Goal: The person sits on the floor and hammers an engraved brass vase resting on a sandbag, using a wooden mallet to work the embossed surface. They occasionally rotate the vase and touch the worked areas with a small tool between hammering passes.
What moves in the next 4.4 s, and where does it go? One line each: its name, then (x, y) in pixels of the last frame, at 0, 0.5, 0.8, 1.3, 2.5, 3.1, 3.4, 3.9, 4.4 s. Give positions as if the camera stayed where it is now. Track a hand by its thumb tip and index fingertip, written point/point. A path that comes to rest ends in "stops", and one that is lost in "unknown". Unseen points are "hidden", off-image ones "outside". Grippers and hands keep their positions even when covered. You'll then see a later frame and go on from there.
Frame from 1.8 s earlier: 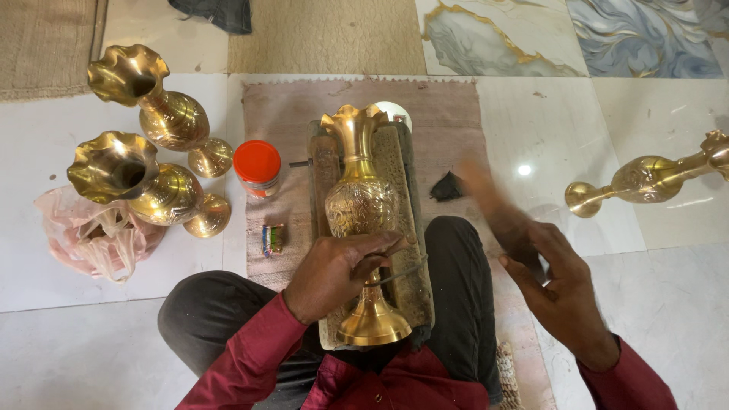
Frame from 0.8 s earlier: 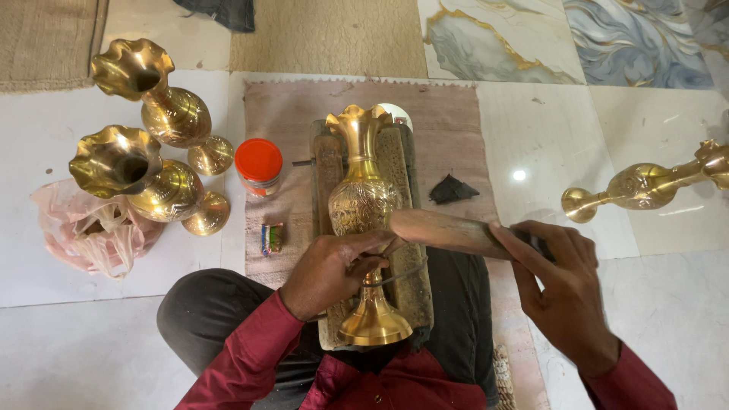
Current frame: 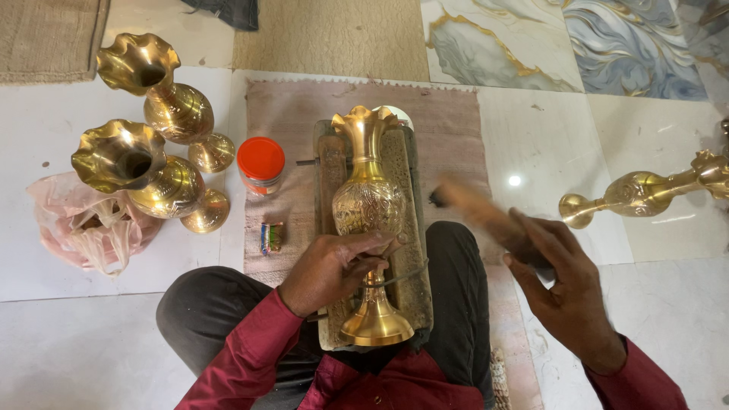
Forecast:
wooden mallet stick: (501, 228) (501, 224) (475, 233) (465, 236) (455, 228) (438, 234) (440, 225) (471, 221) (440, 236)
small engraving chisel: (387, 249) (383, 252) (376, 252) (365, 255) (347, 244) (384, 256) (387, 252) (389, 251) hidden
left hand: (381, 269)/(394, 236) (375, 268)/(392, 243) (372, 271)/(387, 241) (373, 272)/(384, 250) (357, 256)/(353, 246) (380, 263)/(390, 239) (379, 263)/(393, 238) (375, 267)/(389, 239) (378, 265)/(387, 249)
right hand: (510, 262)/(511, 217) (513, 257)/(515, 214) (514, 257)/(498, 224) (512, 252)/(488, 221) (500, 258)/(483, 218) (473, 267)/(465, 226) (476, 258)/(469, 218) (475, 255)/(484, 205) (482, 258)/(481, 220)

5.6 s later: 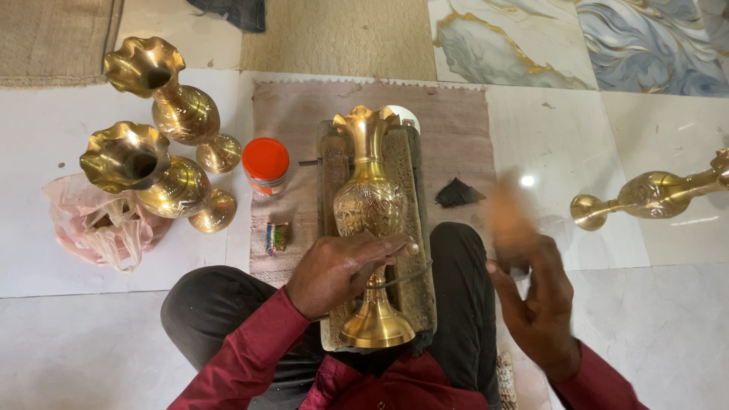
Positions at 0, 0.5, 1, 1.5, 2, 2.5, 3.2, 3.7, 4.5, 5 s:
wooden mallet stick: (513, 228) (422, 231) (398, 235) (402, 230) (399, 235) (422, 226) (440, 228) (410, 207) (421, 219) (420, 222)
small engraving chisel: (399, 249) (357, 255) hidden hidden hidden (362, 248) (357, 250) (346, 259) (350, 265) (347, 266)
left hand: (384, 266)/(402, 238) (362, 263)/(362, 238) (361, 263)/(365, 249) (360, 261)/(362, 243) (357, 266)/(363, 251) (366, 264)/(368, 249) (367, 263)/(361, 243) (362, 266)/(344, 246) (367, 267)/(359, 257) (367, 267)/(360, 254)
right hand: (489, 270)/(495, 234) (477, 262)/(455, 224) (467, 254)/(420, 218) (465, 246)/(419, 215) (472, 255)/(425, 220) (474, 262)/(457, 216) (481, 261)/(466, 220) (480, 231)/(431, 193) (473, 225)/(401, 211) (467, 232)/(403, 212)

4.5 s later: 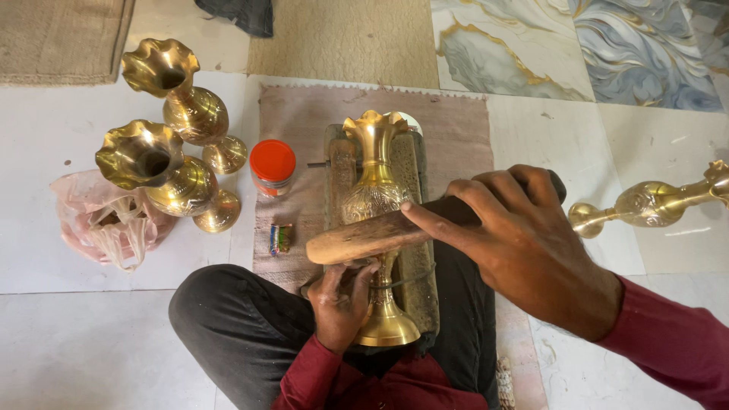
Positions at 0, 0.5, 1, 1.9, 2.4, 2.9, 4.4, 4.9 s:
wooden mallet stick: (427, 221) (426, 224) (430, 221) (421, 192) (406, 89) (348, 104) (388, 215) (398, 221)
small engraving chisel: (353, 266) (351, 268) (353, 265) (299, 264) (330, 283) (314, 274) (351, 262) (351, 264)
left hand: (370, 269)/(362, 259) (371, 269)/(363, 256) (368, 268)/(363, 260) (323, 264)/(287, 249) (352, 285)/(323, 270) (334, 275)/(306, 261) (366, 271)/(353, 252) (367, 269)/(360, 255)
right hand: (477, 228)/(409, 212) (471, 234)/(410, 214) (478, 231)/(421, 211) (463, 217)/(459, 168) (388, 132)/(386, 124) (363, 132)/(381, 125) (455, 234)/(403, 195) (465, 233)/(410, 197)

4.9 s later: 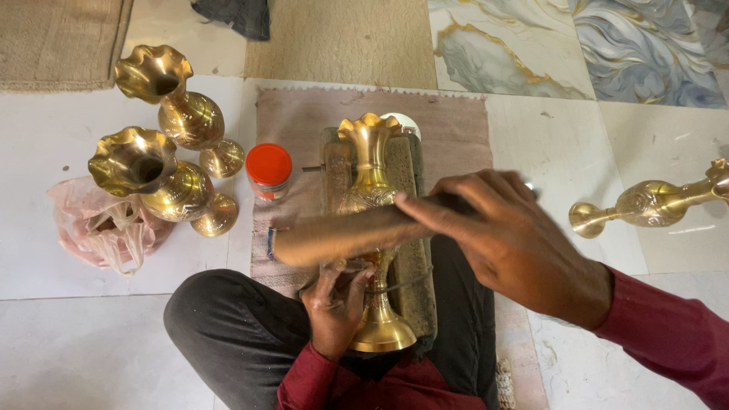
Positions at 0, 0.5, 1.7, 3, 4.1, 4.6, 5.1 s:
wooden mallet stick: (393, 225) (387, 225) (446, 223) (502, 296) (490, 292) (481, 277) (464, 258)
small engraving chisel: (349, 268) (352, 267) (341, 263) (422, 287) (408, 269) (384, 267) (380, 271)
left hand: (365, 272)/(357, 258) (365, 275)/(352, 261) (355, 268)/(344, 249) (387, 280)/(431, 279) (385, 270)/(431, 260) (367, 274)/(391, 254) (364, 277)/(390, 260)
right hand: (461, 237)/(404, 201) (465, 244)/(422, 200) (495, 246)/(456, 209) (493, 319)/(519, 289) (505, 322)/(517, 294) (495, 312)/(500, 273) (501, 283)/(482, 248)

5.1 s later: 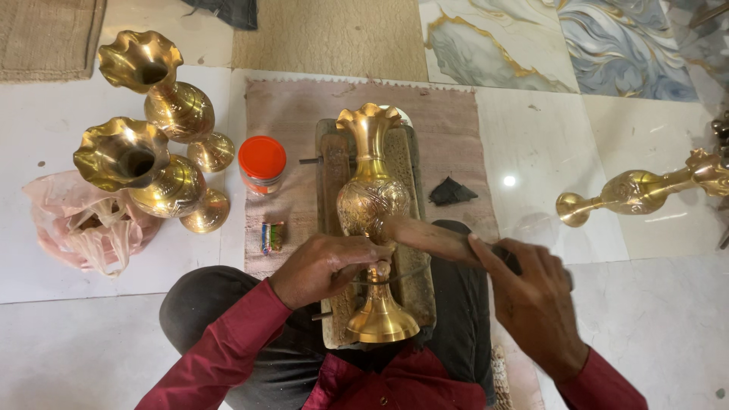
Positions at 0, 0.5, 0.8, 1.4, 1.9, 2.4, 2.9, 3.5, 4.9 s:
wooden mallet stick: (461, 248) (466, 296) (470, 279) (472, 257) (467, 259) (467, 256) (471, 254) (504, 292) (479, 232)
small engraving chisel: (379, 263) (382, 264) (365, 256) (333, 241) (328, 247) (365, 252) (381, 262) (391, 272) (384, 249)
left hand: (362, 270)/(389, 252) (351, 280)/(388, 267) (353, 276)/(382, 263) (338, 253)/(338, 242) (339, 261)/(332, 254) (366, 266)/(376, 244) (369, 266)/(389, 253) (372, 278)/(397, 264) (382, 264)/(394, 233)
right hand: (497, 272)/(480, 238) (503, 292)/(478, 279) (514, 295)/(487, 277) (506, 292)/(500, 252) (492, 299)/(494, 256) (493, 292)/(493, 252) (509, 277)/(495, 243) (518, 301)/(526, 276) (492, 266)/(486, 224)

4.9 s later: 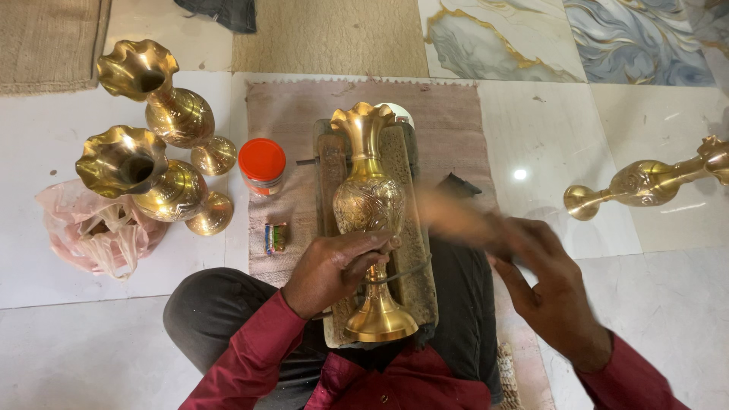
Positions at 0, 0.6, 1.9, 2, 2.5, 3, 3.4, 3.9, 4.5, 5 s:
wooden mallet stick: (478, 229) (469, 234) (468, 252) (471, 252) (460, 218) (305, 115) (319, 128) (348, 87) (429, 176) (472, 225)
small engraving chisel: (384, 247) (382, 247) (375, 253) (376, 250) (310, 227) (291, 299) (296, 291) (300, 290) (400, 243) (406, 246)
left hand: (382, 263)/(393, 232) (379, 261)/(396, 235) (372, 263)/(394, 247) (377, 266)/(398, 249) (329, 236)/(321, 223) (310, 300)/(285, 282) (316, 294)/(289, 276) (320, 296)/(296, 277) (392, 262)/(409, 234) (392, 265)/(413, 235)
right hand: (493, 263)/(485, 220) (497, 266)/(498, 220) (504, 273)/(500, 241) (500, 272)/(499, 239) (469, 252)/(483, 208) (340, 136)/(342, 98) (344, 127)/(343, 125) (344, 114)/(357, 106) (427, 213)/(443, 184) (489, 263)/(497, 219)

